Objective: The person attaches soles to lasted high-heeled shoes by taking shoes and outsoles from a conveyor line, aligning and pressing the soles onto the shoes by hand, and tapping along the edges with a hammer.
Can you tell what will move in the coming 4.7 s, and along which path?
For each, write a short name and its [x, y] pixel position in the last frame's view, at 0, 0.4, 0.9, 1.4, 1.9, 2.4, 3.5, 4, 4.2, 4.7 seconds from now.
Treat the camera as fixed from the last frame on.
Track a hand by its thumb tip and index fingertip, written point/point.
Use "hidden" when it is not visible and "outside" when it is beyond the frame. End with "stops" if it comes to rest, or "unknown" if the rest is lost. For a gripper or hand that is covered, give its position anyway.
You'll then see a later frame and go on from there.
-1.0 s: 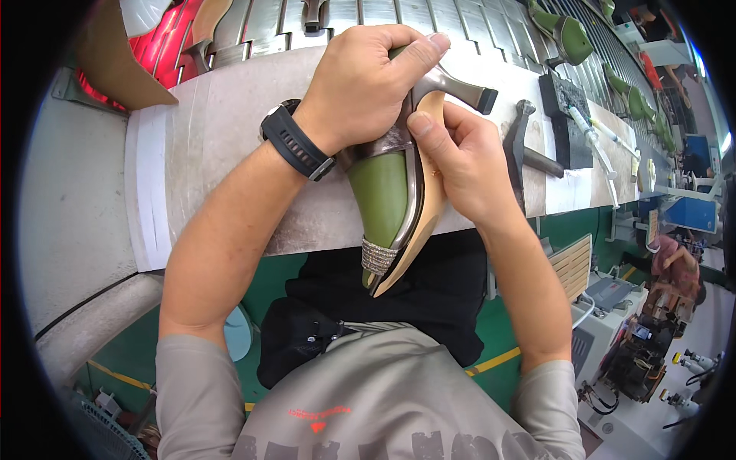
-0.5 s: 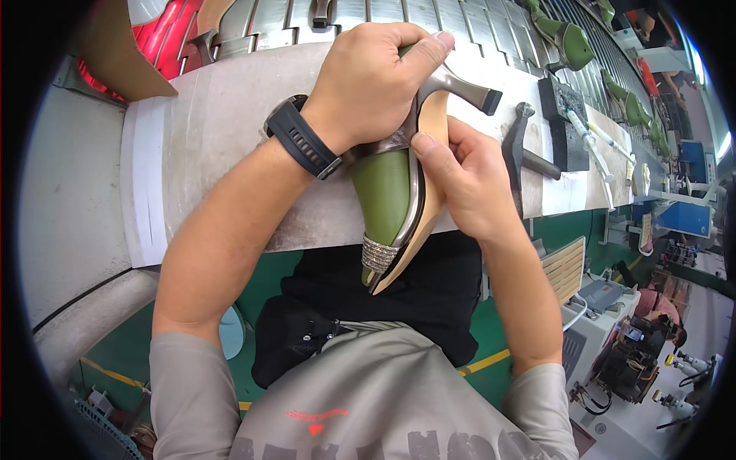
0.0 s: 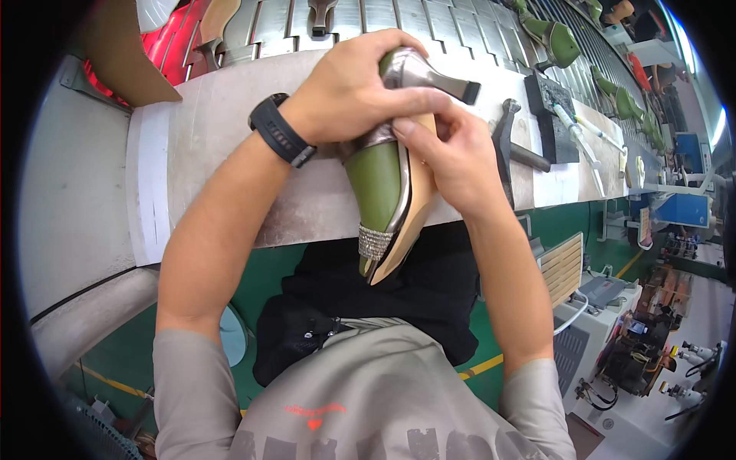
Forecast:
green high-heeled shoe with tan sole: [391, 163] [385, 164] [379, 169] [379, 177] [382, 171] [378, 170] [391, 161] [413, 153] [427, 150] [428, 154]
dark cobbler's hammer: [508, 147] [508, 147] [508, 147] [508, 147] [508, 147] [508, 147] [508, 147] [501, 152] [500, 157] [572, 141]
left hand: [429, 87]/[414, 55] [361, 210]/[322, 132] [376, 246]/[375, 158] [353, 210]/[372, 155] [347, 202]/[372, 152] [346, 198]/[367, 156] [375, 183]/[380, 139] [406, 173]/[411, 100] [436, 176]/[462, 93] [421, 185]/[444, 93]
right hand: [395, 120]/[392, 106] [386, 173]/[405, 110] [391, 192]/[396, 140] [386, 198]/[415, 188] [417, 171]/[431, 168] [392, 182]/[411, 179] [423, 183]/[431, 143] [511, 158]/[510, 135] [512, 167]/[499, 134] [551, 140]/[533, 120]

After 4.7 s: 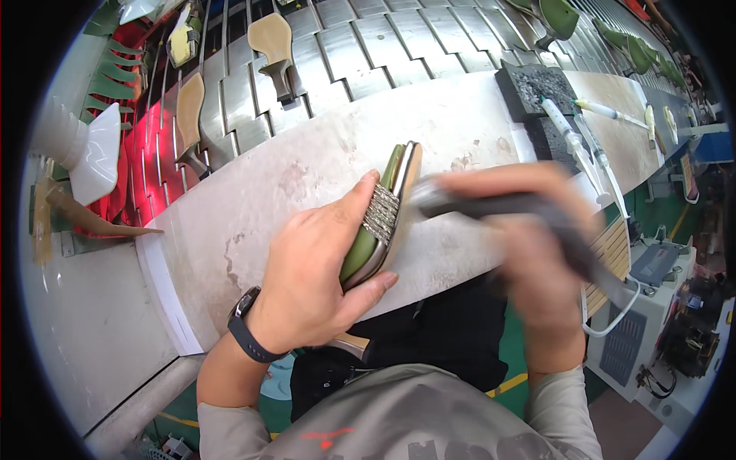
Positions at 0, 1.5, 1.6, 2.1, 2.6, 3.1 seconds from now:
green high-heeled shoe with tan sole: [366, 247] [338, 259] [339, 257] [338, 262] [355, 251] [283, 343]
dark cobbler's hammer: [531, 214] [431, 343] [424, 341] [389, 365] [457, 298] [497, 264]
left hand: [374, 274]/[363, 166] [339, 275]/[332, 196] [331, 267]/[331, 202] [332, 268]/[331, 212] [360, 274]/[338, 192] [368, 372]/[263, 199]
right hand: [489, 227]/[472, 183] [371, 335]/[374, 305] [375, 332]/[379, 302] [359, 360]/[352, 329] [409, 295]/[400, 268] [470, 233]/[459, 215]

